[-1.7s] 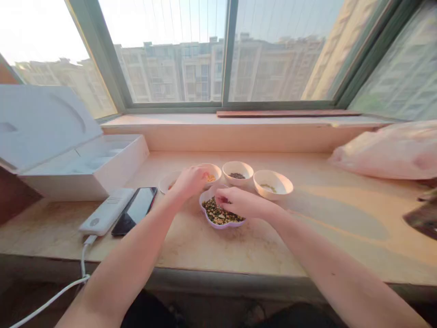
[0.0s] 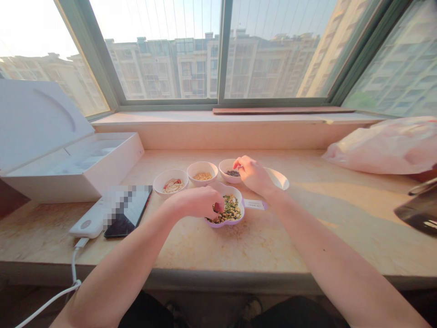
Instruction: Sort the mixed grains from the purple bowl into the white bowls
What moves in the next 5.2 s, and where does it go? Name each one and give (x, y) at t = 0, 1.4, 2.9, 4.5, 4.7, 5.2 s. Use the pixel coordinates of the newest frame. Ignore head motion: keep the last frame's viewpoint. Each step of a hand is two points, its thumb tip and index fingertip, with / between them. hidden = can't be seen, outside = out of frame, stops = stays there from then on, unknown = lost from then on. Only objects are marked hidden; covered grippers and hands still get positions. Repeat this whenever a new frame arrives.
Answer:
pinch of dark beans: hidden hidden (219, 207) (235, 166) hidden hidden
left hand: (214, 216)/(217, 219) (172, 191)/(174, 192) (205, 204)/(206, 209) (216, 210)/(219, 214) (215, 206)/(217, 216) (219, 210)/(221, 213)
right hand: (240, 169)/(234, 171) (215, 222)/(211, 221) (225, 212)/(221, 215) (239, 170)/(234, 166) (237, 171)/(232, 170) (236, 172)/(231, 171)

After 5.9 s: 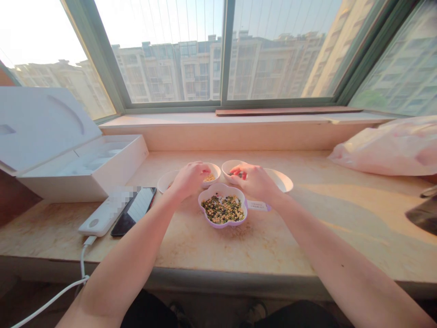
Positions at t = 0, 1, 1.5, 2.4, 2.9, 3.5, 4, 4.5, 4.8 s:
left hand: (207, 173)/(207, 181) (204, 175)/(208, 179) (205, 174)/(210, 177) (210, 177)/(211, 184) (210, 177)/(213, 182) (220, 178)/(223, 184) (220, 178)/(221, 184) (205, 176)/(204, 186) (208, 176)/(208, 185)
right hand: (232, 178)/(229, 178) (227, 204)/(218, 206) (224, 199)/(214, 197) unknown

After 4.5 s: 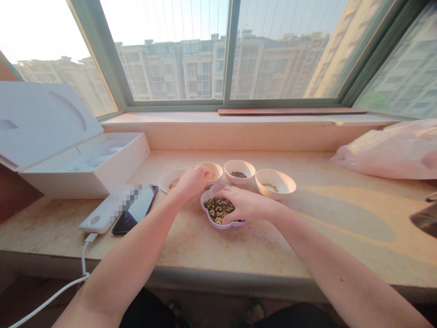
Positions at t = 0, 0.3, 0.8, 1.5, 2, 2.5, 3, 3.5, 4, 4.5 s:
pinch of yellow grains: hidden hidden hidden hidden (223, 203) (226, 202) (214, 176) hidden hidden hidden
left hand: (207, 175)/(206, 186) (210, 176)/(209, 184) (210, 173)/(210, 182) (222, 213)/(225, 212) (219, 203)/(223, 213) (221, 202)/(228, 212) (217, 179)/(217, 186) (208, 175)/(206, 185) (211, 174)/(210, 183) (211, 175)/(212, 183)
right hand: (224, 222)/(215, 204) (227, 206)/(217, 203) (221, 190)/(218, 190) (243, 170)/(237, 167) (236, 175)/(231, 173) (235, 176)/(231, 174) (232, 178)/(228, 178) (218, 222)/(209, 204) (219, 206)/(212, 208) (219, 198)/(212, 200)

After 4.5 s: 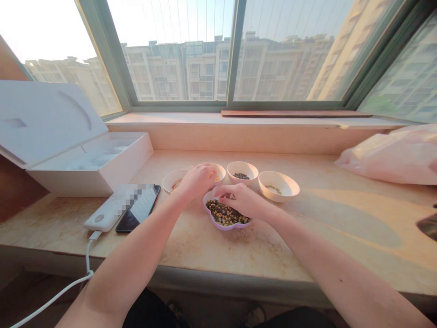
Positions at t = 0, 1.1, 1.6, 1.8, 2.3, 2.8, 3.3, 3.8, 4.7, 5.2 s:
left hand: (214, 175)/(215, 184) (218, 204)/(228, 212) (226, 204)/(235, 211) (225, 204)/(236, 209) (208, 177)/(216, 180) (209, 180)/(213, 184) (211, 179)/(213, 185) (213, 177)/(214, 184) (224, 209)/(226, 213) (223, 204)/(227, 215)
right hand: (222, 199)/(215, 200) (243, 175)/(237, 174) (242, 176)/(237, 173) (242, 176)/(237, 173) (226, 213)/(219, 206) (217, 222)/(206, 207) (216, 211)/(212, 214) (220, 205)/(219, 211) unknown

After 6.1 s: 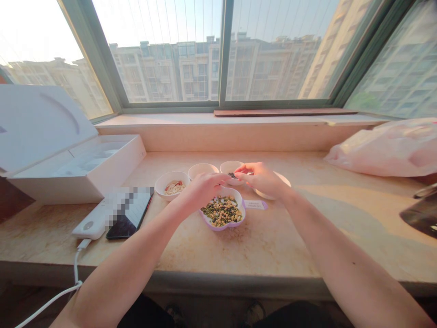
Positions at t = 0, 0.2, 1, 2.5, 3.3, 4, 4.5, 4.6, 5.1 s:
left hand: (219, 186)/(231, 184) (223, 182)/(231, 180) (218, 204)/(224, 213) (205, 174)/(204, 181) (206, 176)/(206, 182) (208, 184)/(216, 189) (213, 203)/(221, 212) stops
right hand: (235, 176)/(235, 179) (218, 182)/(220, 190) (239, 174)/(233, 174) (208, 217)/(202, 209) (211, 207)/(207, 212) (234, 170)/(230, 170) (238, 173)/(233, 174) stops

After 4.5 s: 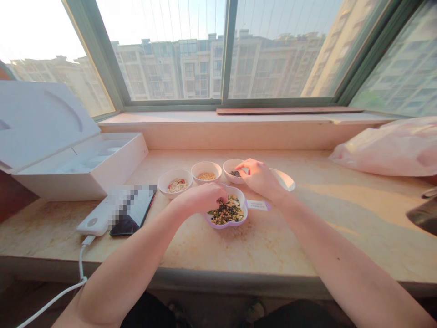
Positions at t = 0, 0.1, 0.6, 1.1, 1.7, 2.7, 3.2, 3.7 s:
left hand: (216, 202)/(224, 211) (218, 203)/(224, 213) (218, 201)/(223, 211) (214, 176)/(215, 184) (202, 176)/(209, 180) (204, 173)/(213, 172) (206, 175)/(216, 178) (228, 181)/(230, 184)
right hand: (241, 172)/(236, 172) (241, 172)/(236, 173) (241, 172)/(236, 174) (230, 186)/(226, 188) (224, 221)/(217, 205) (226, 203)/(217, 207) (224, 200)/(218, 203) (222, 180)/(223, 170)

